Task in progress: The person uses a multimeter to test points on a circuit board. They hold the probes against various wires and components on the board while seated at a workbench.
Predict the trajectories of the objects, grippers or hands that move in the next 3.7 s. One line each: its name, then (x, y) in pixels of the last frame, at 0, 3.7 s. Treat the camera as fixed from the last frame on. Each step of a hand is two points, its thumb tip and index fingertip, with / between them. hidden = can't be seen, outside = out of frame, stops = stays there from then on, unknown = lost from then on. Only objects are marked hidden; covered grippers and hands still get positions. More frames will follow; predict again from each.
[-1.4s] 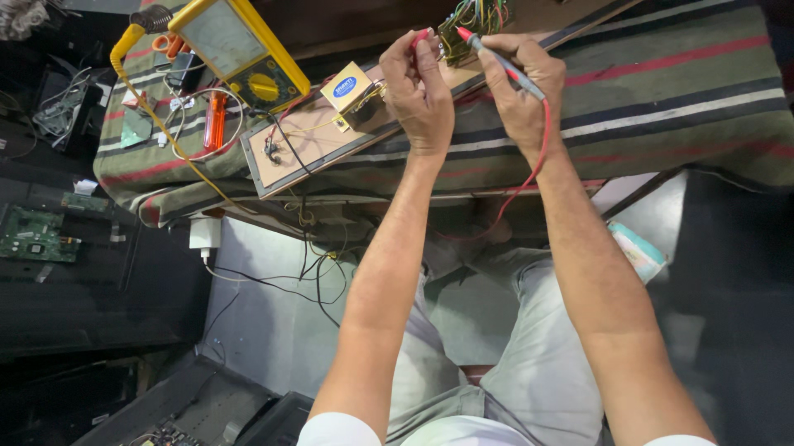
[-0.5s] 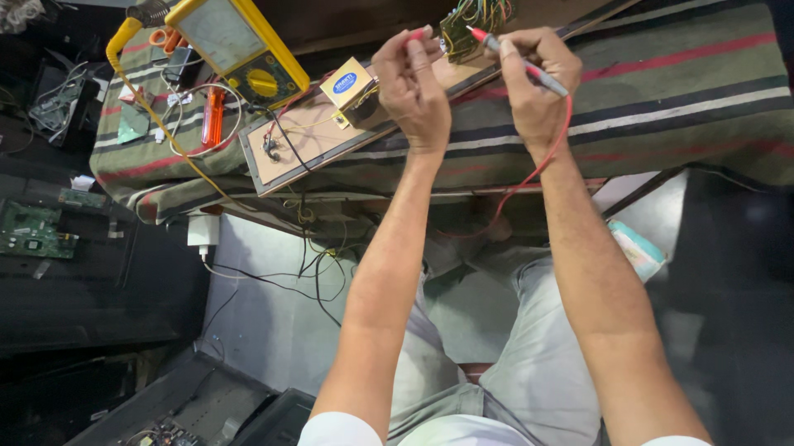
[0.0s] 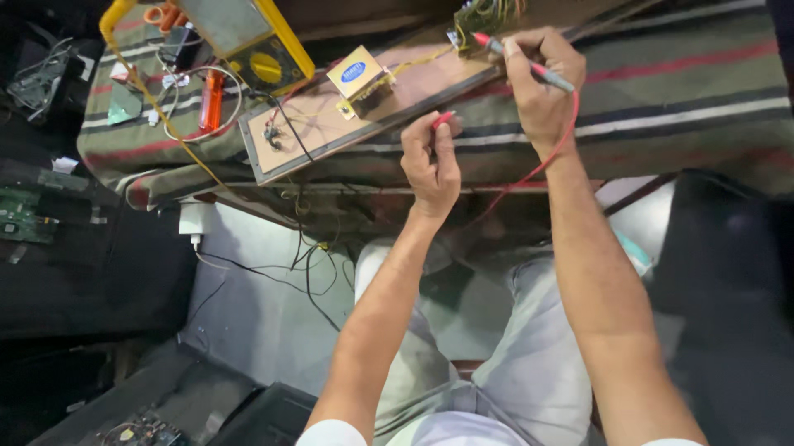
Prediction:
grey and red multimeter probe: (530, 67) (547, 91)
left hand: (444, 129)/(435, 116) (452, 58)/(441, 79)
right hand: (510, 44)/(507, 49) (512, 75)/(516, 85)

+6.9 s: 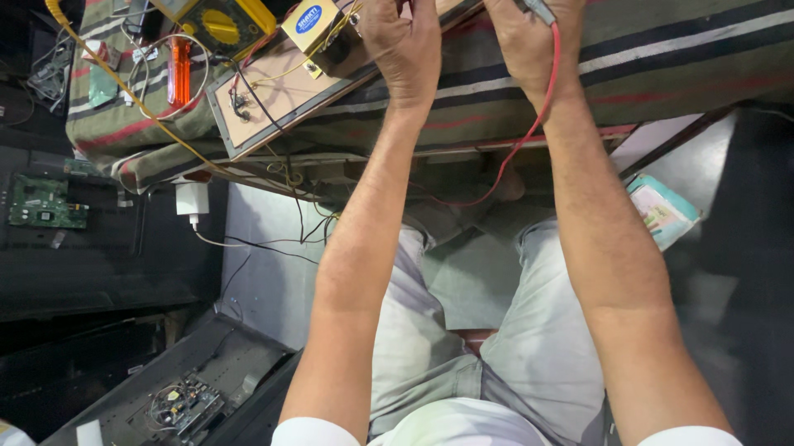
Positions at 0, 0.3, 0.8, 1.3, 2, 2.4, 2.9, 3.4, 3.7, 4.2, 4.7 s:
grey and red multimeter probe: (537, 7) (533, 5) (536, 4) (515, 10) (517, 11) (509, 11) (505, 12) (501, 13) (505, 12) (506, 11) (511, 10)
right hand: outside/(501, 3) outside outside outside/(494, 4) outside outside/(484, 1) outside/(485, 1) outside outside outside/(486, 2) outside

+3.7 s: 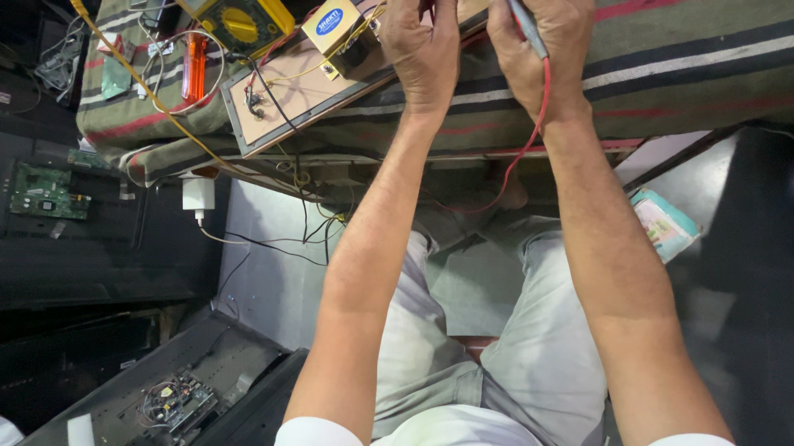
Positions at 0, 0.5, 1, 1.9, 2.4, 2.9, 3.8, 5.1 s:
grey and red multimeter probe: (526, 24) (527, 22) (532, 22) (534, 20) (530, 18) (550, 22) (562, 23) (536, 17)
right hand: outside/(507, 8) outside/(508, 13) outside/(511, 6) outside/(509, 5) outside/(507, 3) outside outside/(542, 9) outside

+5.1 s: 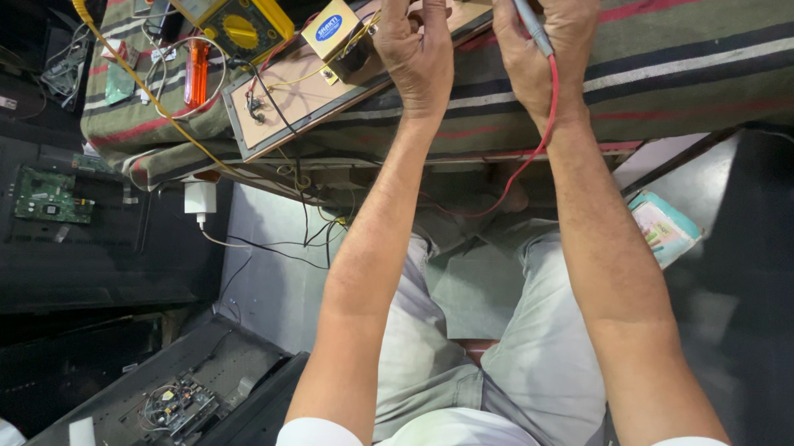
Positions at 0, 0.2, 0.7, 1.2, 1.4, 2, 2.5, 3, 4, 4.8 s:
right hand: outside/(507, 5) outside/(507, 7) outside/(506, 2) outside/(510, 1) outside outside outside outside outside outside

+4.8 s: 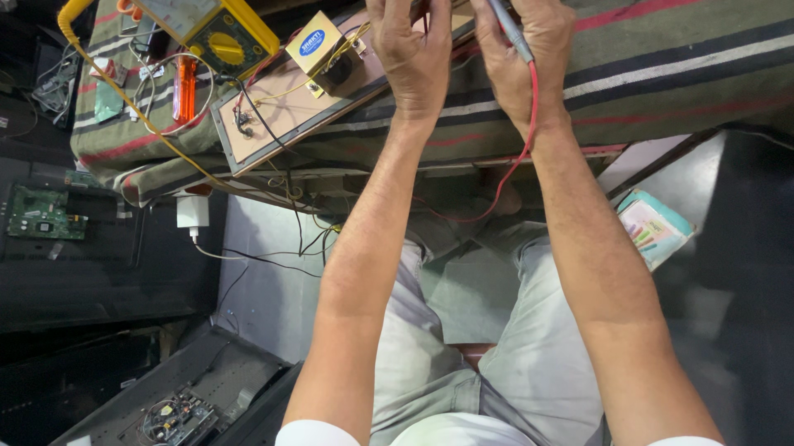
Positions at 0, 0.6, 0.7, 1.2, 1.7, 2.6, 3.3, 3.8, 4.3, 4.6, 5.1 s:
grey and red multimeter probe: (510, 27) (521, 24) (523, 25) (530, 31) (534, 27) (557, 27) (548, 23) (535, 24) stops
left hand: outside outside outside outside outside outside outside outside outside outside outside/(436, 1)
right hand: (482, 2)/outside outside outside/(507, 2) outside/(509, 15) outside/(516, 19) outside/(526, 15) outside/(528, 17) outside/(509, 11) outside/(514, 5) outside/(513, 15) outside/(518, 18)

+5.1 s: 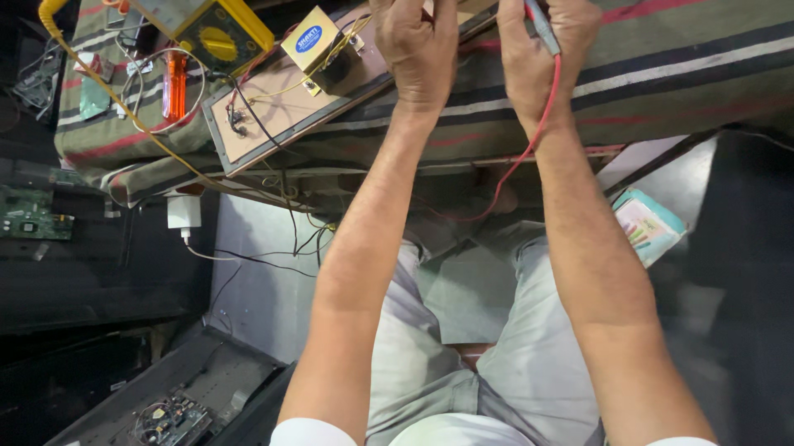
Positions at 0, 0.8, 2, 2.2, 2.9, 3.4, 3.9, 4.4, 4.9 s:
left hand: outside outside outside outside outside outside stops

